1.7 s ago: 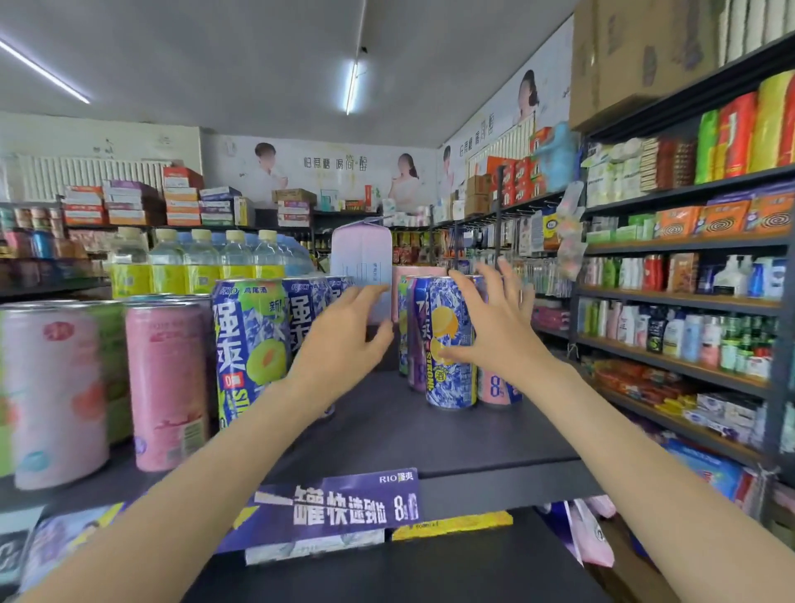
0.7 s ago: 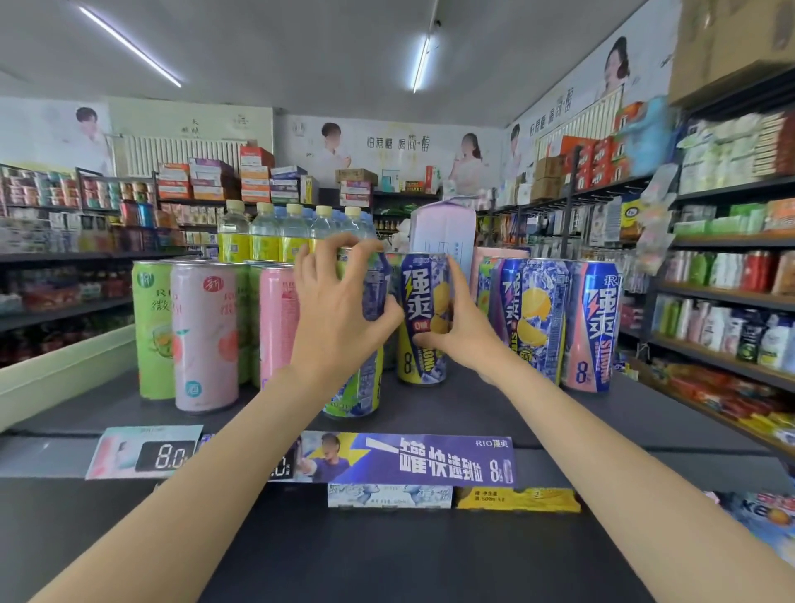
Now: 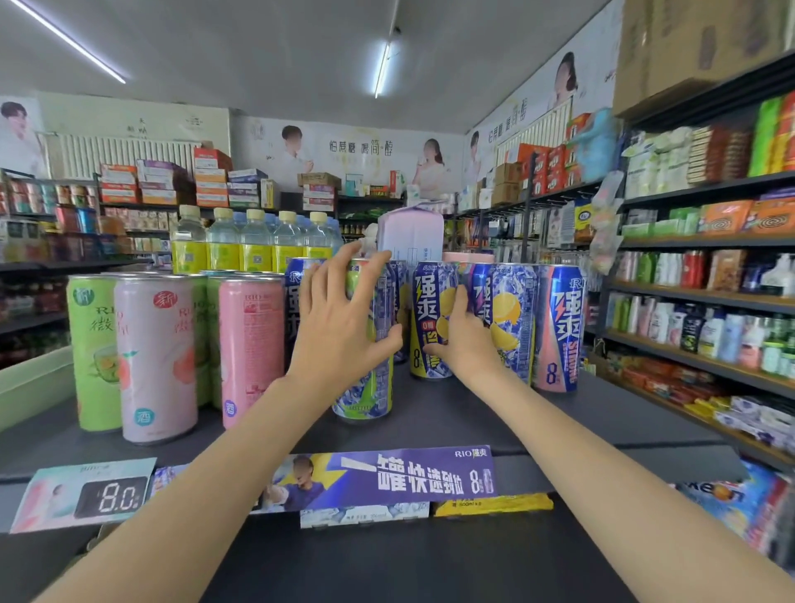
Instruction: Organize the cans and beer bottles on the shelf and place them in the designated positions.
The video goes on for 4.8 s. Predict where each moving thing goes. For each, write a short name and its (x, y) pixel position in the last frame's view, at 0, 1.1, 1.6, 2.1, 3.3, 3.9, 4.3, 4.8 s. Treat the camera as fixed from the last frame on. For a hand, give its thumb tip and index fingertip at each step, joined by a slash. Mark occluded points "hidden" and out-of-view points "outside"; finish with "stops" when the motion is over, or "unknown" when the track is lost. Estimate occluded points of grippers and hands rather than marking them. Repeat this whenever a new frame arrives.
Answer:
blue and yellow lemon can: (434, 321) (434, 314) (434, 309) (390, 303) stops
blue and green Strong can: (364, 339) (371, 340) (370, 338) (383, 344) (454, 318) stops
blue and green Strong can: hidden hidden hidden (417, 320) (417, 320) (417, 320) (361, 317) (411, 334)
blue and purple grape can: (301, 321) (301, 321) (301, 321) (301, 321) (301, 321) (314, 328) stops
left hand: (394, 318)/(380, 253) (396, 317)/(384, 258) (395, 317)/(382, 255) (394, 367)/(331, 273) (465, 362)/(417, 286) (331, 361)/(337, 294) (335, 389)/(334, 299) (341, 334)/(305, 260)
right hand: (423, 345)/(461, 286) (445, 350)/(431, 284) (428, 355)/(430, 295) (490, 322)/(527, 252) (475, 357)/(549, 275) (381, 327)/(402, 249) (338, 335)/(383, 260) (399, 353)/(434, 255)

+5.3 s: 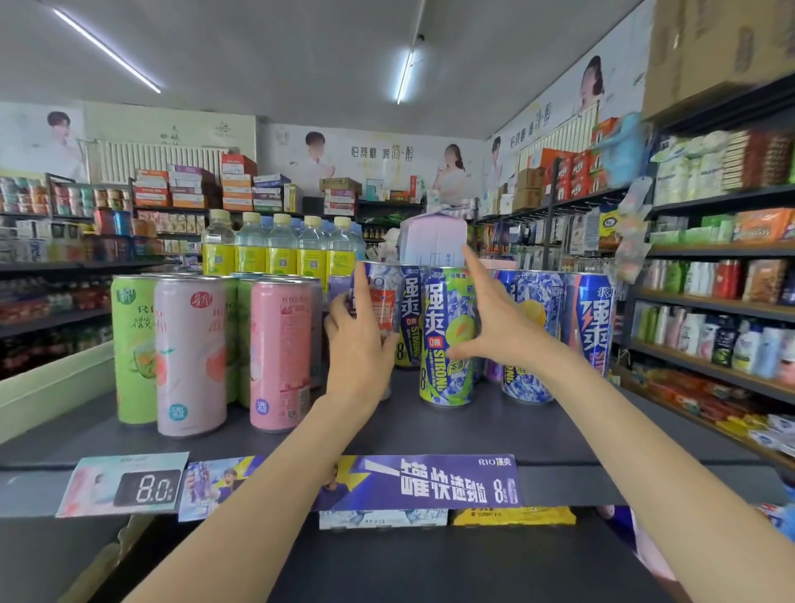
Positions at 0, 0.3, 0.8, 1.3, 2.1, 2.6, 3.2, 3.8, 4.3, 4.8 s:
blue and green Strong can: (447, 336) (449, 337) (464, 334) (466, 332) (485, 337) (485, 337) (477, 337) stops
blue and purple grape can: (376, 331) (378, 333) (395, 332) (405, 327) (406, 328) (409, 326) (416, 327) stops
blue and pink peach can: (589, 337) (589, 337) (589, 337) (589, 337) (589, 337) (589, 337) (585, 339) (573, 348) (568, 355) (576, 353)
left hand: (392, 330)/(355, 260) (388, 376)/(339, 298) (409, 370)/(364, 290) (418, 363)/(379, 293) (418, 363)/(379, 294) (423, 362)/(384, 292) (454, 345)/(423, 287) (540, 347)/(454, 293) (543, 354)/(463, 294) (558, 353)/(485, 281)
right hand: (442, 352)/(461, 246) (430, 344)/(448, 260) (455, 357)/(455, 259) (451, 355)/(452, 255) (469, 358)/(477, 256) (471, 361)/(477, 255) (549, 341)/(608, 260) (584, 391)/(592, 341) (584, 389)/(594, 327) (601, 387)/(579, 315)

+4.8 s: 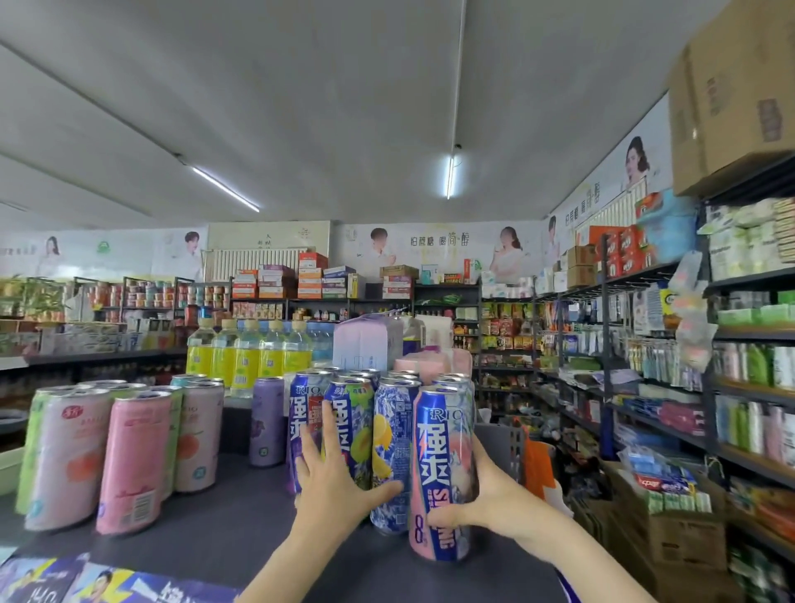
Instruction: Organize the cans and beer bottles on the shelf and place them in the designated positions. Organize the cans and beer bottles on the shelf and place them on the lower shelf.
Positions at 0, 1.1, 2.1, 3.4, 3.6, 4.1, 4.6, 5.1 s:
blue and pink peach can: (441, 474) (434, 462) stops
pink can: (133, 463) (133, 463) (133, 463) (133, 463) (133, 463) (172, 462) (210, 461) (221, 470)
left hand: (405, 474)/(313, 397) (375, 481)/(300, 394) (402, 463)/(340, 385) (106, 430)/(116, 376) (88, 430)/(107, 385) (62, 431)/(70, 392) (73, 406)/(101, 397) (135, 355)/(158, 358)
right hand: (424, 522)/(438, 431) (412, 539)/(441, 445) (445, 476)/(460, 402) (256, 437)/(279, 366) (192, 443)/(222, 373) (124, 444)/(148, 392) (134, 450)/(171, 394) (170, 368)/(188, 359)

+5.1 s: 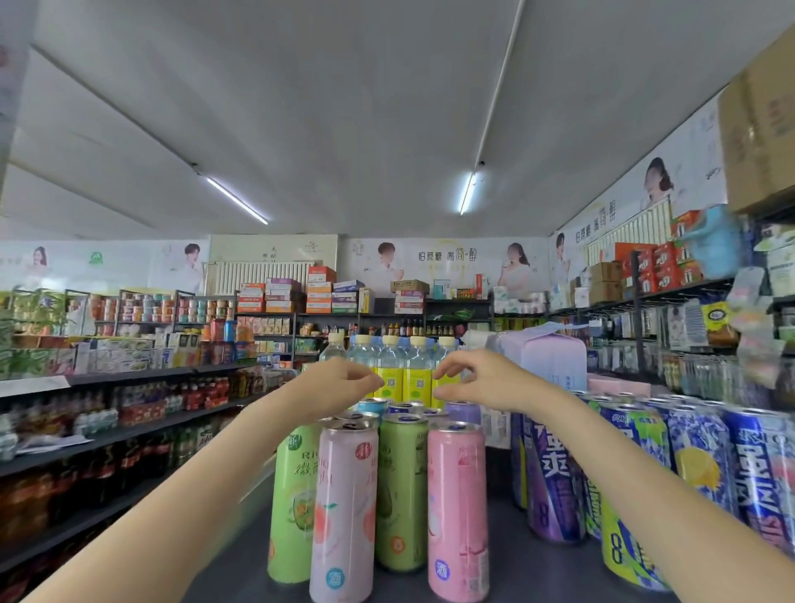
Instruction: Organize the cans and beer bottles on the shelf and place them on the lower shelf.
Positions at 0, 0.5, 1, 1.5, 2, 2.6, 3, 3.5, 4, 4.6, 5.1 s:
pink can: (457, 512) (457, 512) (457, 512) (456, 501) (471, 482) (463, 475) (459, 484) (459, 484) (459, 484) hidden hidden
pale pink peach can: (344, 512) (344, 512) (344, 512) (344, 512) (343, 499) (371, 503) (370, 505) (371, 506) (417, 498) (422, 503) (411, 494)
pale pink peach can: hidden (433, 458) (466, 457) (495, 454) hidden hidden hidden hidden hidden hidden hidden
light green RIO can: (402, 492) (402, 492) (402, 492) (402, 492) (402, 492) (402, 492) (402, 492) (464, 496) (485, 495) (480, 503) (478, 503)
light green RIO can: (293, 502) (293, 502) (293, 502) (293, 502) (293, 502) (293, 502) (293, 502) (293, 502) (293, 502) (295, 494) (302, 486)
left hand: (381, 375)/(383, 377) (377, 404)/(389, 408) (416, 392)/(417, 397) (391, 410)/(392, 395) (368, 466)/(378, 429) (401, 453)/(381, 393) (398, 522)/(339, 427) (393, 526)/(343, 426) (444, 513)/(387, 423) (351, 471)/(337, 408) (334, 491)/(325, 434)
right hand: (428, 390)/(429, 378) (426, 402)/(414, 402) (449, 414)/(449, 409) (438, 473)/(436, 423) (453, 497)/(473, 406) (447, 497)/(486, 403) (411, 478)/(417, 402) (461, 499)/(471, 417) (469, 534)/(504, 442) (442, 476)/(450, 389) (411, 479)/(408, 417)

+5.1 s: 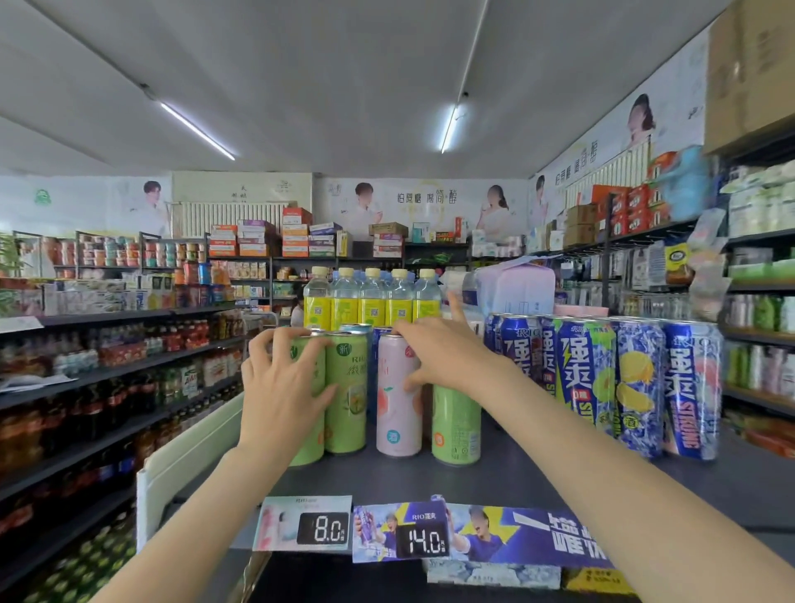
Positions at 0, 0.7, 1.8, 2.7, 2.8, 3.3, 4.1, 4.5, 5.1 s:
pale pink peach can: (400, 393) (376, 386) (376, 386) (376, 386) (376, 386) (376, 386) (376, 386) hidden hidden
light green RIO can: (299, 398) (303, 397) (260, 401) (277, 395) (283, 393) (322, 391) (346, 385) stops
light green RIO can: (347, 390) (348, 390) (412, 398) (412, 398) (412, 398) (412, 400) (399, 395) stops
light green RIO can: hidden hidden (305, 387) (341, 380) (344, 379) (353, 378) hidden hidden hidden
left hand: (330, 400)/(319, 351) (329, 397)/(298, 322) (282, 406)/(254, 328) (296, 405)/(270, 330) (302, 403)/(276, 329) (340, 399)/(313, 321) (357, 394)/(329, 318) (361, 398)/(329, 325) (360, 400)/(327, 328)
right hand: (398, 387)/(395, 336) (350, 357)/(344, 320) (333, 355)/(325, 317) (343, 342)/(331, 322) (346, 336)/(331, 326) (397, 377)/(398, 321) (397, 395)/(415, 350) (392, 394)/(405, 346) (389, 392)/(382, 327)

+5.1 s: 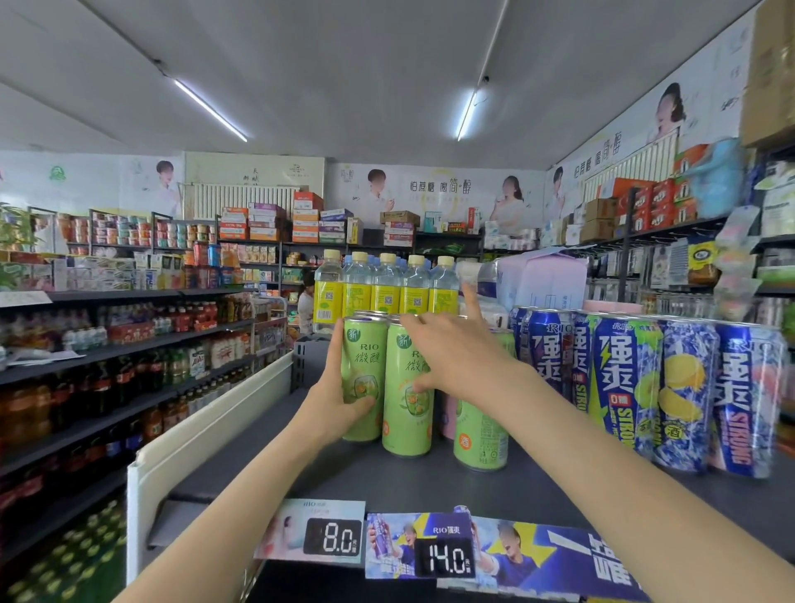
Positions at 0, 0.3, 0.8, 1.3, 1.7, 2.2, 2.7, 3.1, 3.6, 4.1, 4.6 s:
light green RIO can: (482, 400) (482, 400) (482, 400) (482, 400) (482, 400) (477, 398) (489, 403) (536, 408) stops
left hand: (372, 394)/(340, 314) (375, 397)/(341, 316) (374, 401)/(341, 318) (376, 395)/(340, 317) (365, 394)/(370, 312) (369, 395)/(371, 314) (375, 391)/(372, 310) (457, 316)/(451, 274) (435, 315)/(439, 310) (435, 319)/(431, 313) (430, 308)/(422, 313)
right hand: (405, 387)/(399, 316) (403, 388)/(409, 327) (405, 388)/(410, 321) (405, 366)/(399, 305) (465, 395)/(462, 296) (454, 411)/(481, 338) (470, 414)/(496, 372) (511, 368)/(551, 285) (486, 322)/(444, 302) (465, 335)/(425, 318) (475, 328)/(438, 314)

